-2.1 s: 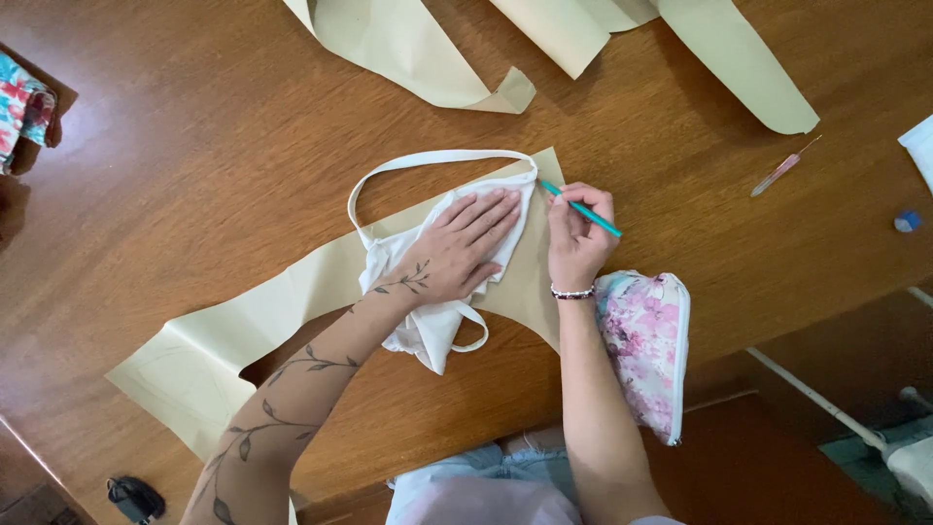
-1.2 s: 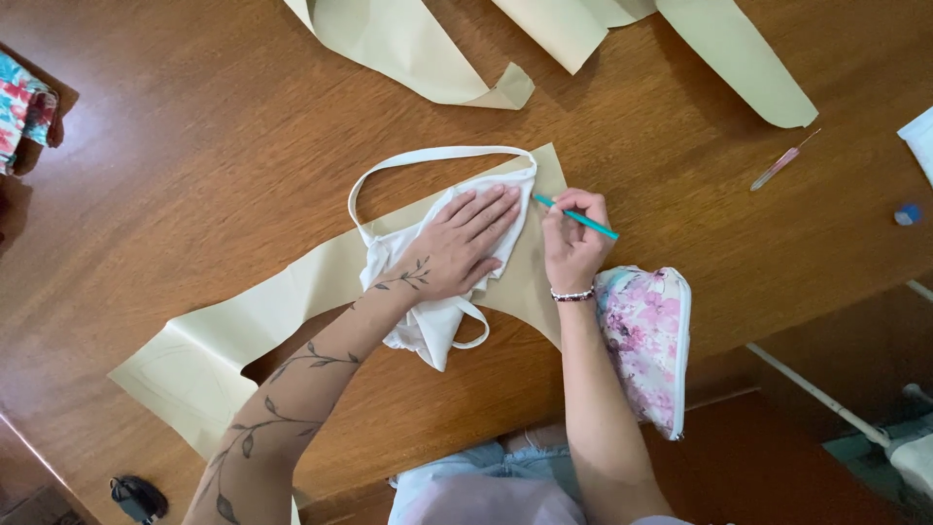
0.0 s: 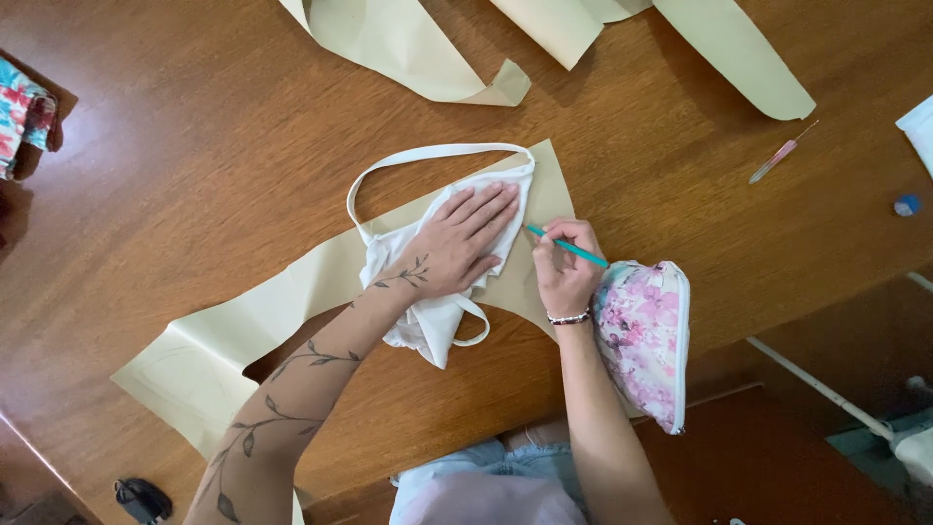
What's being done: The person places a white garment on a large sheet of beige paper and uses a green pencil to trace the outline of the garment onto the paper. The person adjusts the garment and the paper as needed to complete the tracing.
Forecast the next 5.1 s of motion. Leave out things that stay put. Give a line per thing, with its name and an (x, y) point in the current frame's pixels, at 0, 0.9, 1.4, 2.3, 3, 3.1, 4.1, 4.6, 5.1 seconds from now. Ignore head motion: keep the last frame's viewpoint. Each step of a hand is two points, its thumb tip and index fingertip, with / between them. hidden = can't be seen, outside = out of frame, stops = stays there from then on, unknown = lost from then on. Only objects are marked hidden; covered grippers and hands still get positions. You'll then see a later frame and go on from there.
green pencil: (566, 245) (553, 276) (546, 283) (545, 287) (541, 289) (547, 287) (438, 283) (460, 276) (572, 282)
left hand: (502, 261)/(518, 206) (504, 261)/(520, 206) (502, 260)/(520, 206) (505, 260)/(521, 205) (506, 261)/(522, 206) (505, 261)/(523, 206) (391, 264)/(400, 249) (401, 264)/(403, 242) (410, 268)/(410, 246)
right hand: (547, 233)/(552, 240) (532, 265)/(534, 272) (526, 275)/(527, 281) (524, 283)/(527, 287) (518, 284)/(521, 289) (522, 281)/(525, 287) (412, 308)/(433, 271) (435, 282)/(447, 262) (547, 290)/(554, 281)

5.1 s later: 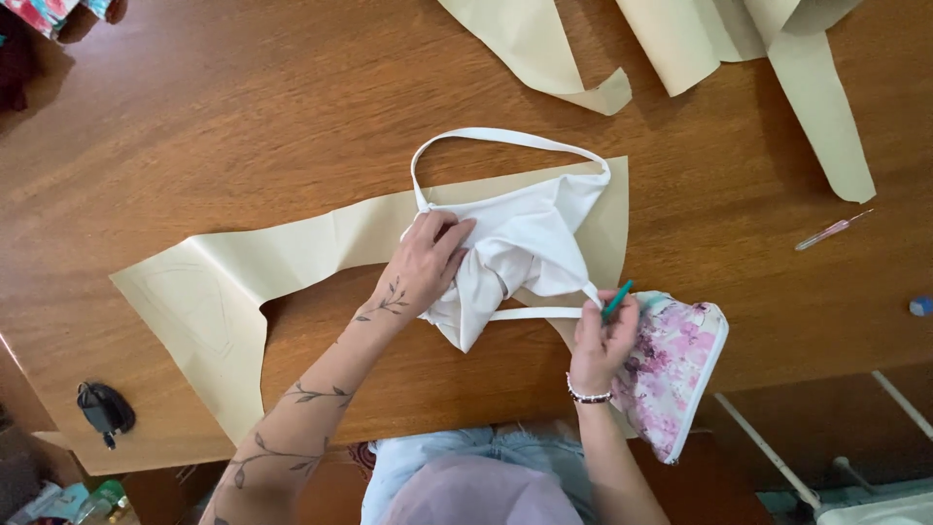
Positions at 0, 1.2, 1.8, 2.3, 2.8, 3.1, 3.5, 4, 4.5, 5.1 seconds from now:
green pencil: (617, 300) (495, 275) (551, 304) (572, 314) (574, 333) (546, 324) (545, 322) (541, 317) stops
white halter top: (503, 248) (513, 257) (516, 263) (529, 264) (536, 264) (539, 260) stops
left hand: (463, 247)/(470, 226) (480, 256)/(503, 237) (482, 264)/(506, 242) (482, 267)/(511, 243) (515, 260)/(540, 261) stops
right hand: (590, 302)/(599, 294) (509, 286)/(497, 270) (541, 313)/(542, 300) (551, 311)/(570, 293) (582, 333)/(566, 310) (539, 305)/(543, 321) (542, 307)/(540, 315) (538, 299)/(535, 310) stops

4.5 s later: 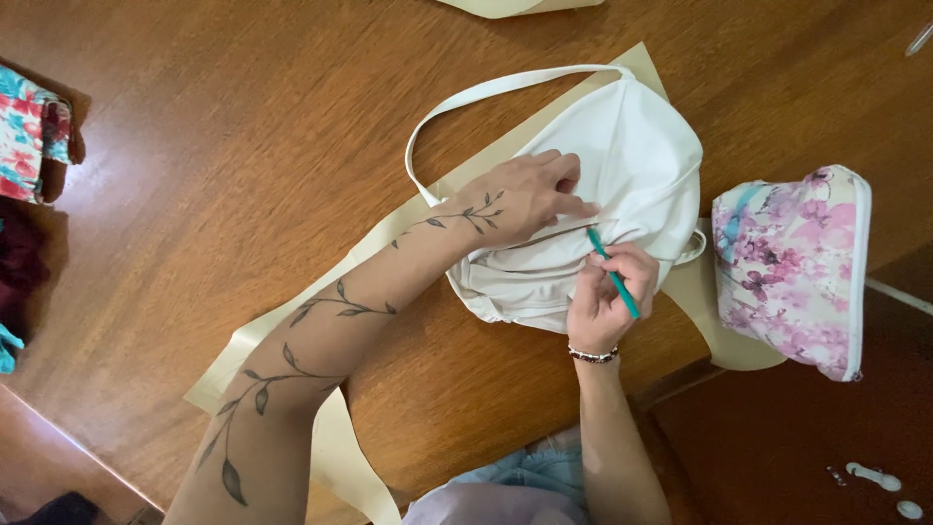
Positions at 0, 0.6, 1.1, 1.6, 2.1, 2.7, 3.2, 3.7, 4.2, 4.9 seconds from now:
green pencil: (612, 271) (612, 270) (594, 273) (572, 278) (548, 285) (535, 288) (531, 287) (523, 294) (559, 298) (523, 226)
white halter top: (583, 206) (583, 205) (582, 206) (583, 206) (584, 207) (584, 208) (579, 211) (579, 211) (552, 215) (557, 214)
left hand: (553, 219)/(585, 212) (554, 217)/(592, 211) (552, 217)/(590, 212) (551, 218)/(590, 210) (554, 218)/(589, 210) (551, 219)/(590, 212) (494, 236)/(510, 233) (508, 235)/(513, 235) (424, 267)/(422, 251) (477, 273)/(445, 221)
right hand: (603, 252)/(601, 267) (601, 256)/(601, 268) (585, 258)/(584, 270) (560, 262)/(562, 277) (538, 268)/(536, 280) (523, 274)/(524, 283) (520, 273)/(520, 284) (502, 278)/(508, 285) (540, 282)/(554, 294) (501, 239)/(507, 225)

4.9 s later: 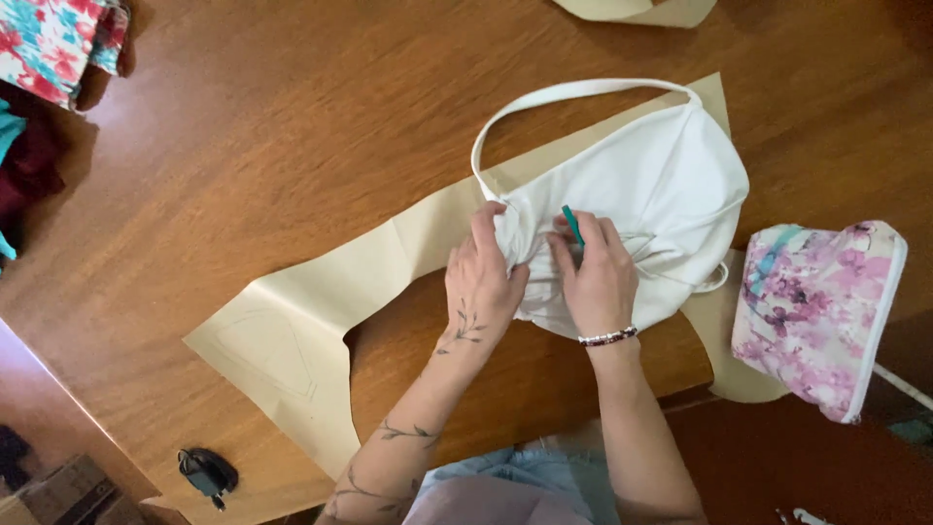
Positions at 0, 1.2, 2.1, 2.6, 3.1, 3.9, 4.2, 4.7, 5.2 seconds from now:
green pencil: (574, 227) (571, 218) (569, 182) (574, 179) (602, 192) (656, 164) (655, 166) (621, 208) (518, 293)
white halter top: (615, 222) (600, 234) (595, 238) (590, 240) (592, 239) (593, 231) (591, 232) (596, 229) (599, 229)
left hand: (518, 265)/(501, 209) (481, 245)/(485, 243) (501, 232)/(502, 201) (497, 252)/(496, 211) (503, 244)/(492, 206) (499, 242)/(492, 205) (500, 241)/(493, 204) (508, 241)/(495, 202) (511, 242)/(493, 204)
right hand: (549, 237)/(558, 224) (555, 236)/(566, 221) (551, 214)/(569, 166) (550, 217)/(572, 165) (581, 202)/(592, 177) (656, 177)/(666, 143) (658, 178)/(666, 150) (614, 208)/(617, 203) (532, 301)/(513, 285)

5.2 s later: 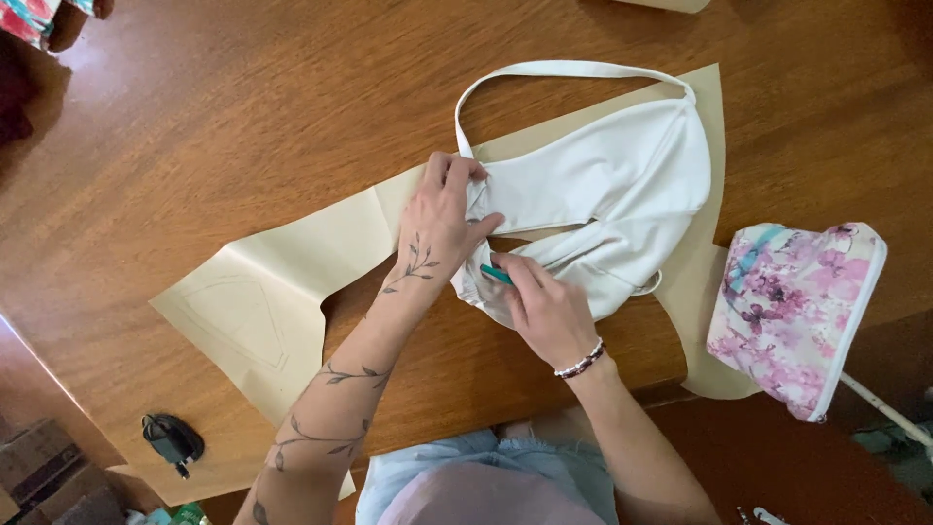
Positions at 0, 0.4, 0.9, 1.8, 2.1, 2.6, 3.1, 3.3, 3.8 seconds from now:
green pencil: (499, 274) (538, 268) (596, 260) (568, 257) (555, 254) (538, 255) (526, 260) (530, 260) (600, 270)
right hand: (512, 283)/(494, 266) (555, 268)/(538, 258) (593, 250)/(605, 264) (565, 247)/(579, 261) (551, 244)/(563, 260) (530, 245)/(542, 260) (516, 249)/(528, 265) (524, 248)/(536, 264) (604, 259)/(619, 273)

